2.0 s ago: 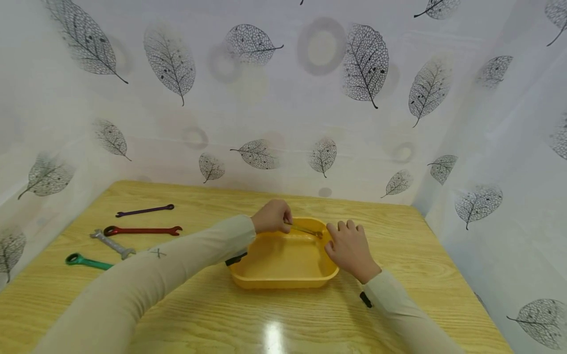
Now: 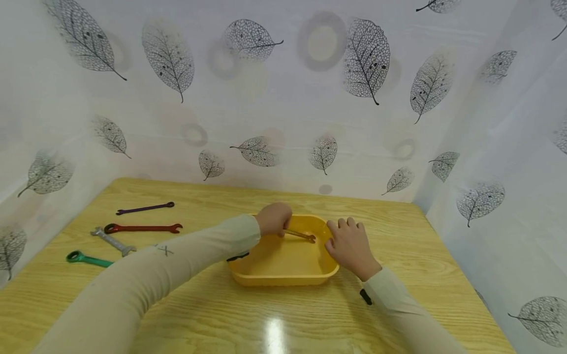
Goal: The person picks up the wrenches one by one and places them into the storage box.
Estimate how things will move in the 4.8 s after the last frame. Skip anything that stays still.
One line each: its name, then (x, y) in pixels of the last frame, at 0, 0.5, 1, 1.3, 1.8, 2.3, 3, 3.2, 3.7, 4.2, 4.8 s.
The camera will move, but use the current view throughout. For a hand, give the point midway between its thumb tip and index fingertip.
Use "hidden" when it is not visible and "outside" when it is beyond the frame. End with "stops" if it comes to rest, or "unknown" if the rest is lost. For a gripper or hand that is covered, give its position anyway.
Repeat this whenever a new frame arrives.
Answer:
left hand: (281, 232) (281, 235) (283, 237) (285, 235) (286, 236) (285, 237) (286, 236) (286, 236) (282, 238) (283, 235) (284, 220)

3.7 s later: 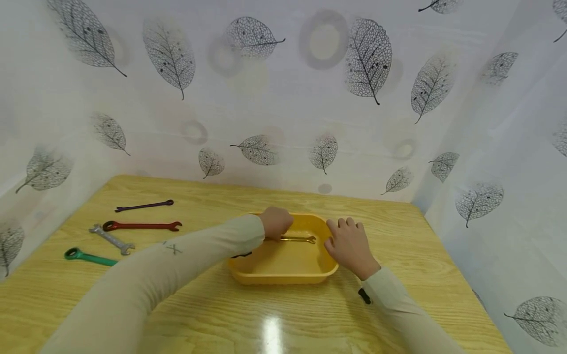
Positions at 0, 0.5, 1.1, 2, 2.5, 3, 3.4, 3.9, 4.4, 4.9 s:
left hand: (281, 237) (283, 234) (284, 219) (255, 210) (220, 214) (196, 227) (191, 234) (185, 237) (179, 242) (173, 252)

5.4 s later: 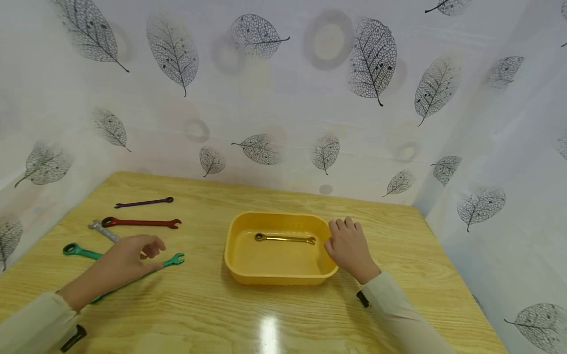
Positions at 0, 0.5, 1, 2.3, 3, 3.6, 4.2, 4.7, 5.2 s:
shiny green wrench: (139, 276) (139, 276) (139, 276) (139, 275) (138, 276) (138, 277) (138, 276) (138, 272) (141, 264)
left hand: (163, 261) (151, 273) (142, 280) (138, 280) (136, 282) (135, 283) (134, 282) (135, 281) (137, 273)

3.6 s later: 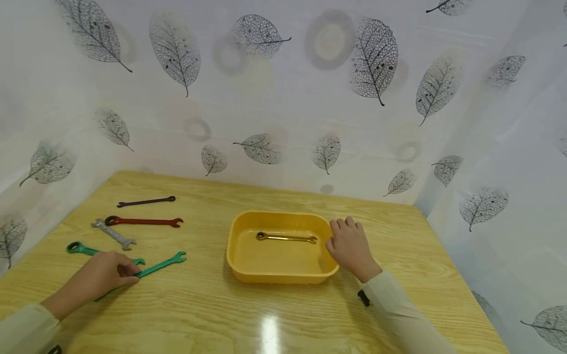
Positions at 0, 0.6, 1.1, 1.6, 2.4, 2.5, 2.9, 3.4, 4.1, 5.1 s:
shiny green wrench: (141, 274) (140, 273) (141, 270) (144, 262) (152, 249) (155, 247) (166, 240) (180, 230) (201, 218) (247, 212)
left hand: (137, 280) (137, 280) (137, 279) (140, 271) (149, 256) (152, 254) (161, 247) (175, 237) (194, 224) (239, 218)

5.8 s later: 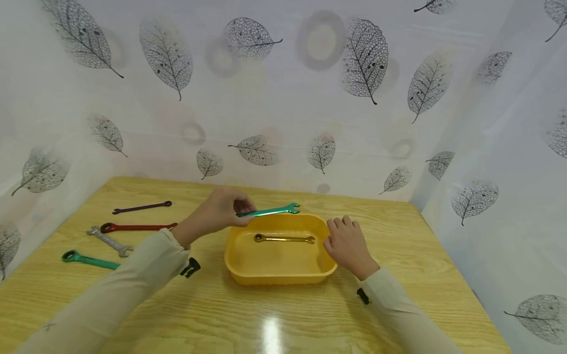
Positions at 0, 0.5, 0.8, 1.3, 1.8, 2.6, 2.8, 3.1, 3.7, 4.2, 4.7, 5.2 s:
shiny green wrench: (262, 212) (269, 212) (273, 214) (275, 222) (280, 225) (285, 229) (285, 231) (285, 233) (286, 235) (288, 236) (290, 236) (288, 241)
left hand: (252, 218) (260, 218) (265, 220) (267, 227) (273, 229) (280, 231) (281, 233) (283, 236) (285, 238) (285, 240) (287, 240) (284, 244)

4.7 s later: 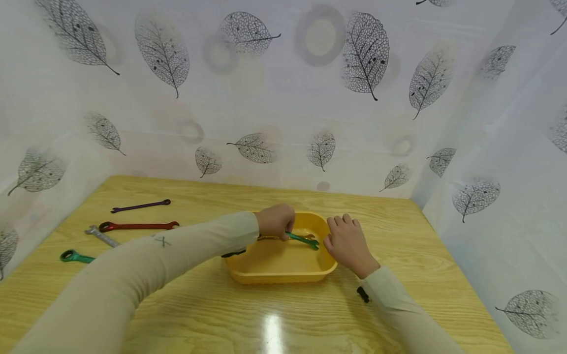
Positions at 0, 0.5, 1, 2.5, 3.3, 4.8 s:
shiny green wrench: (290, 235) (288, 240) (288, 242) stops
left hand: (287, 238) (283, 242) (283, 245) (284, 246) (284, 244) (274, 214)

